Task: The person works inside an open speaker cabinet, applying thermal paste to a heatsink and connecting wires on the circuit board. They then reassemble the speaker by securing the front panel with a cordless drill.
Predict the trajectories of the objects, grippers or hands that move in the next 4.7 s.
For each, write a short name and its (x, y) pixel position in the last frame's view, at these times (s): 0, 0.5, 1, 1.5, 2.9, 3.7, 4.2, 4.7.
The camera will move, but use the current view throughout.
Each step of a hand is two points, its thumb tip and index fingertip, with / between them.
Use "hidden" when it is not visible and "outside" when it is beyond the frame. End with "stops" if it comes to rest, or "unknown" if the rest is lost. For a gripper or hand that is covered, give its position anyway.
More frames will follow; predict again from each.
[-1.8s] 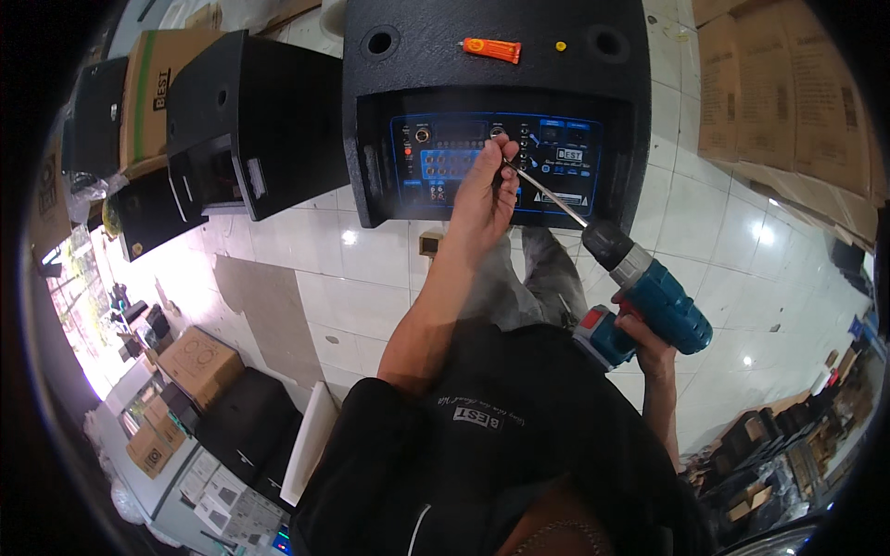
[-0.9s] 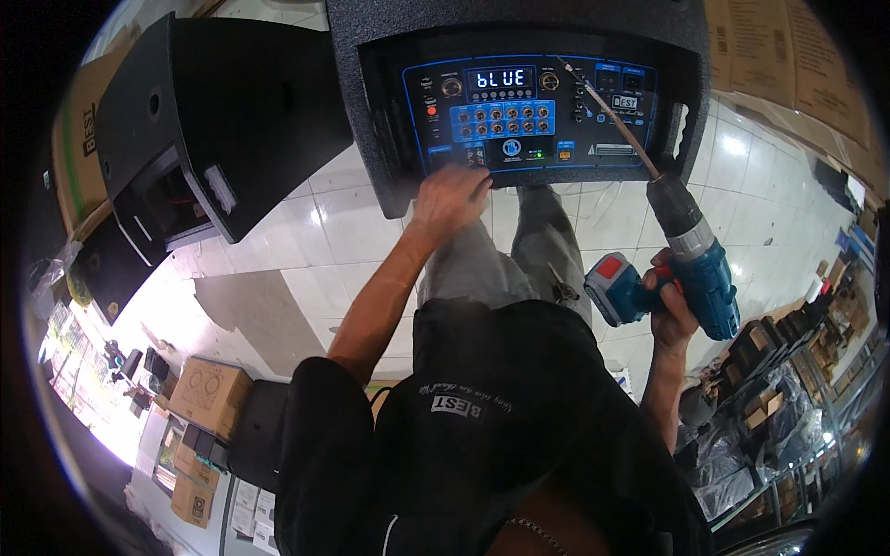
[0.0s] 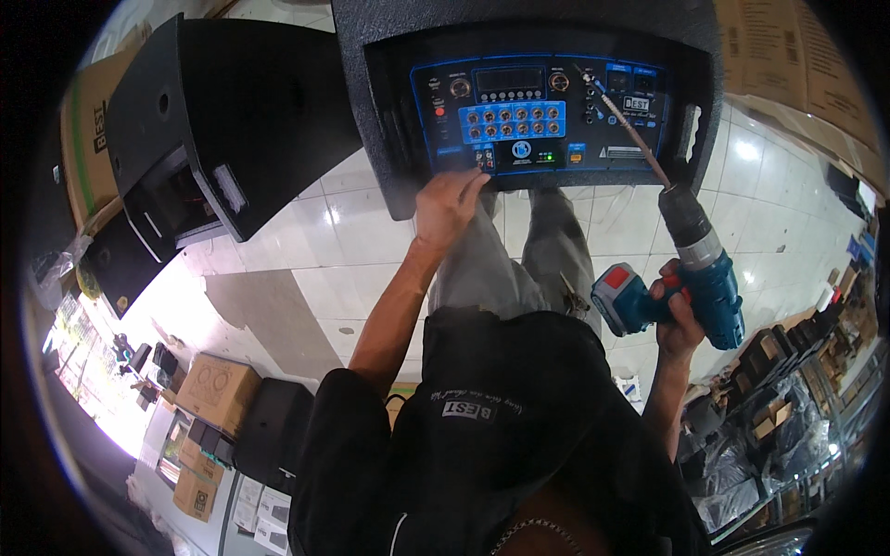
teal cordless drill: (699, 274) (698, 251) (696, 227) (703, 215) (696, 176) (679, 165) (657, 143) (759, 267)
left hand: (485, 180)/(476, 174) (489, 173)/(475, 170) (491, 172)/(477, 169) (491, 173)/(478, 170) (497, 179)/(481, 176) (495, 180)/(480, 177) (495, 178)/(478, 176) (535, 117)/(549, 107)
right hand: (674, 298)/(683, 257) (673, 275)/(678, 247) (665, 251)/(678, 224) (670, 239)/(684, 217) (687, 204)/(706, 146) (675, 191)/(684, 116) (674, 165)/(665, 79) (726, 298)/(746, 257)

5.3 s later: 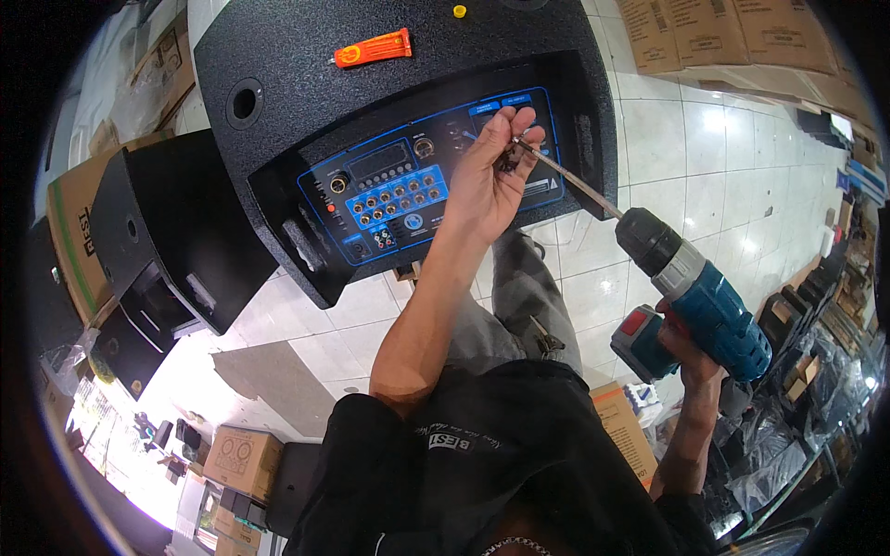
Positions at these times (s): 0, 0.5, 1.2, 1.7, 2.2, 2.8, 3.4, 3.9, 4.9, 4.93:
teal cordless drill: (698, 297) (697, 284) (683, 259) (666, 230) (661, 206) (634, 194) (607, 191) (717, 243) (709, 211) (708, 209)
handful of small black screws: (509, 156) (509, 154) (494, 138) (506, 133) hidden hidden hidden hidden hidden hidden
left hand: (491, 122)/(509, 113) (484, 120)/(502, 111) (469, 108)/(484, 99) (491, 109)/(509, 100) (490, 111)/(504, 100) (498, 123)/(509, 112) (516, 163)/(528, 152) (494, 116)/(510, 115) (548, 104)/(558, 104) (549, 104)/(559, 104)
right hand: (665, 330)/(669, 301) (666, 314)/(670, 287) (650, 299)/(653, 264) (634, 271)/(650, 239) (629, 261)/(665, 194) (633, 251)/(656, 155) (621, 210)/(598, 121) (682, 296)/(716, 222) (685, 259)/(718, 191) (685, 258)/(717, 188)

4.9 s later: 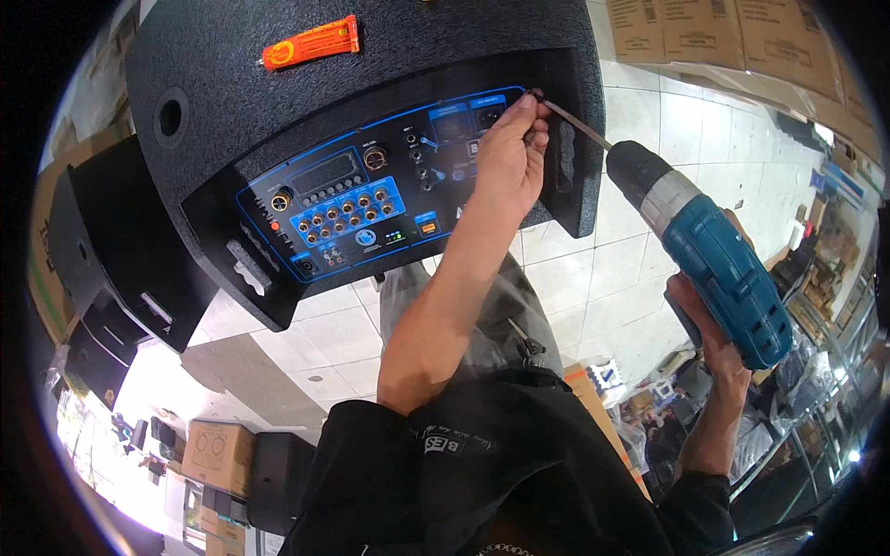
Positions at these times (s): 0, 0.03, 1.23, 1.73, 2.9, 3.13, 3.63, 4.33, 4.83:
teal cordless drill: (701, 247) (701, 246) (697, 219) (730, 270) (656, 333) (660, 319) (651, 306) (655, 299) (644, 289)
handful of small black screws: hidden hidden hidden hidden (527, 198) (529, 185) (529, 182) (508, 253) hidden
left hand: (524, 99)/(536, 99) (525, 99)/(537, 99) (526, 189)/(545, 181) (510, 153)/(533, 145) (519, 164)/(537, 166) (525, 151)/(548, 151) (528, 150)/(549, 144) (521, 233)/(539, 233) (517, 253)/(531, 251)
right hand: (667, 297)/(713, 225) (667, 297)/(714, 224) (677, 250)/(702, 167) (704, 294)/(744, 215) (625, 359)/(657, 306) (632, 354)/(668, 300) (622, 332)/(661, 287) (636, 317)/(666, 266) (648, 309)/(660, 243)

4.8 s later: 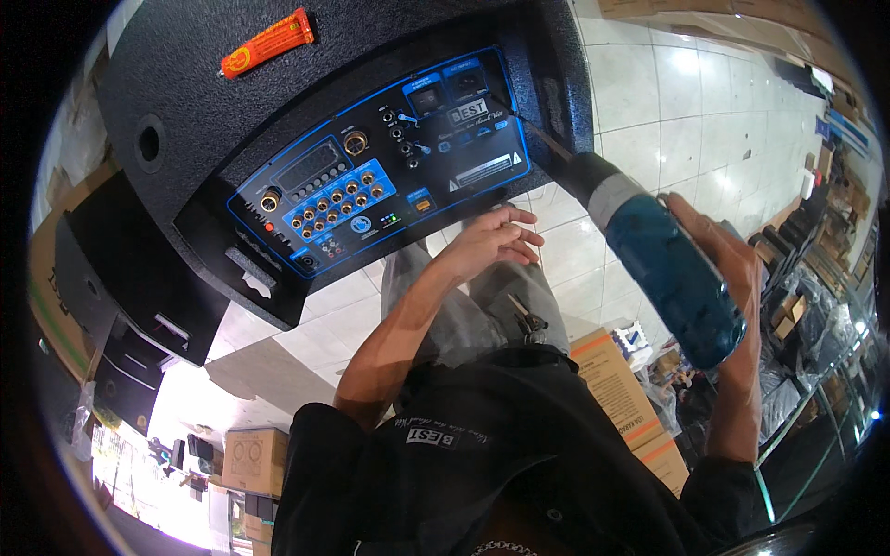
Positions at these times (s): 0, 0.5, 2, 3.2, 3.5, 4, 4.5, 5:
teal cordless drill: (654, 250) (702, 305) (630, 342) (626, 316) (624, 312) (643, 301) (623, 355) (606, 345)
left hand: (520, 227)/(535, 223) (513, 195)/(530, 188) (527, 180)/(549, 172) (520, 217)/(532, 220) (494, 242)/(496, 256) (484, 233)/(481, 248) (469, 222)/(475, 224) (471, 204)/(488, 202)
right hand: (661, 272)/(665, 198) (679, 321)/(710, 266) (597, 362)/(607, 341) (606, 341)/(641, 289) (611, 333)/(640, 283) (637, 327)/(660, 279) (589, 382)/(619, 333) (571, 371)/(601, 330)

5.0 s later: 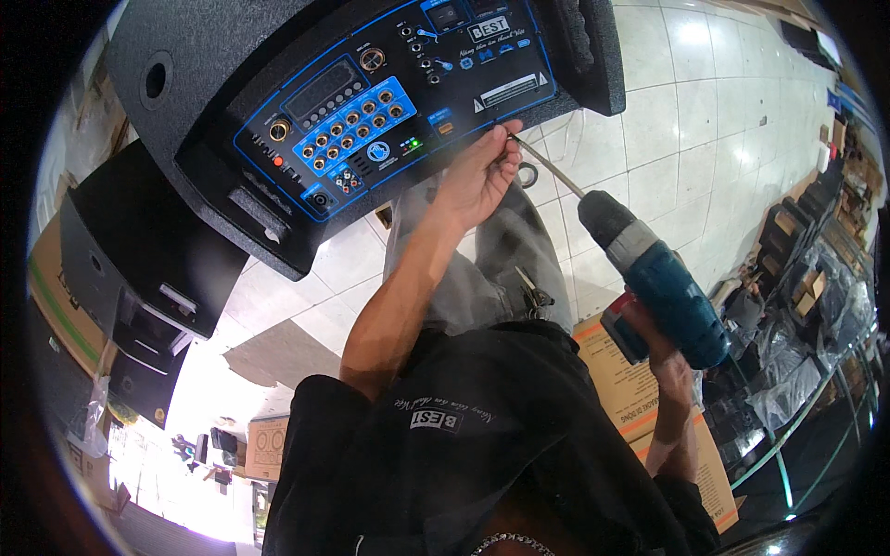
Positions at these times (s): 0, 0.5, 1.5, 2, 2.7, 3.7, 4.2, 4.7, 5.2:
teal cordless drill: (654, 278) (630, 272) (605, 264) (630, 305) (638, 292) (561, 299) (542, 297) (540, 310) (567, 307)
left hand: (496, 131)/(515, 130) (499, 135)/(515, 121) (480, 204)/(496, 200) (460, 190)/(476, 193) (430, 196)/(439, 195) (444, 165)/(466, 150) (442, 226)/(457, 214) (435, 230)/(451, 228) (389, 224)/(406, 229)
right hand: (618, 309)/(647, 264) (602, 305)/(642, 240) (604, 292)/(616, 222) (616, 322)/(633, 273) (612, 338)/(627, 281) (561, 327)/(576, 265) (549, 327)/(556, 257) (567, 330)/(537, 276) (538, 354)/(565, 284)

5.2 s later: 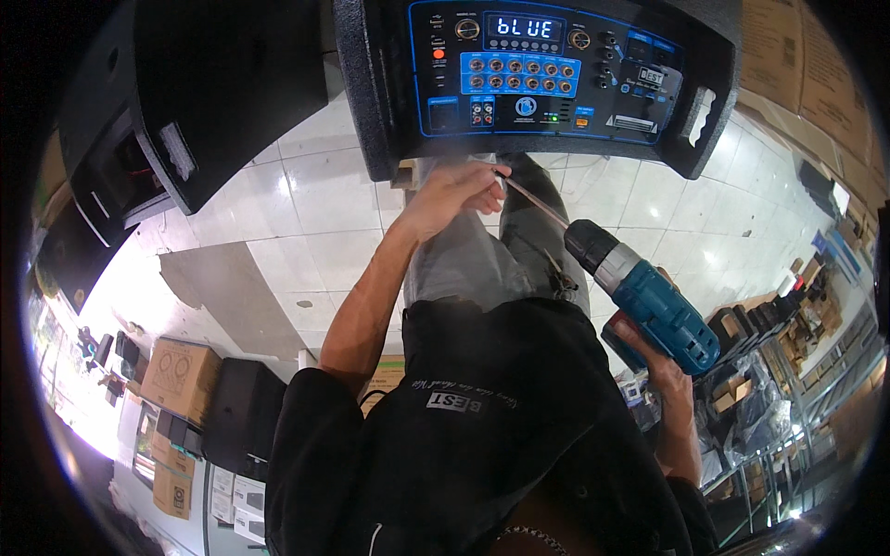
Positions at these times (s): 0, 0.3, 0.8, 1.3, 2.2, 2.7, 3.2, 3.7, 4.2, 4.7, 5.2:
teal cordless drill: (642, 295) (652, 293) (663, 278) (601, 293) (574, 295) (569, 290) (567, 285) (596, 318) (563, 319) (513, 255) (539, 232)
left hand: (490, 172)/(498, 185) (479, 167)/(487, 174) (486, 165)/(492, 167) (496, 148)/(514, 144) (494, 143)/(514, 138) (484, 174)/(507, 171) (470, 192)/(489, 188) (444, 239)/(450, 234) (434, 281)/(435, 276) (429, 180)/(428, 179) (419, 129)/(417, 124)
right hand: (612, 326)/(639, 278) (621, 329)/(647, 278) (639, 314)/(641, 287) (595, 313)/(620, 264) (571, 326)/(595, 262) (564, 325)/(586, 250) (581, 314)/(570, 240) (594, 332)/(606, 301) (563, 331)/(570, 306) (524, 260)/(521, 244) (539, 243)/(550, 229)

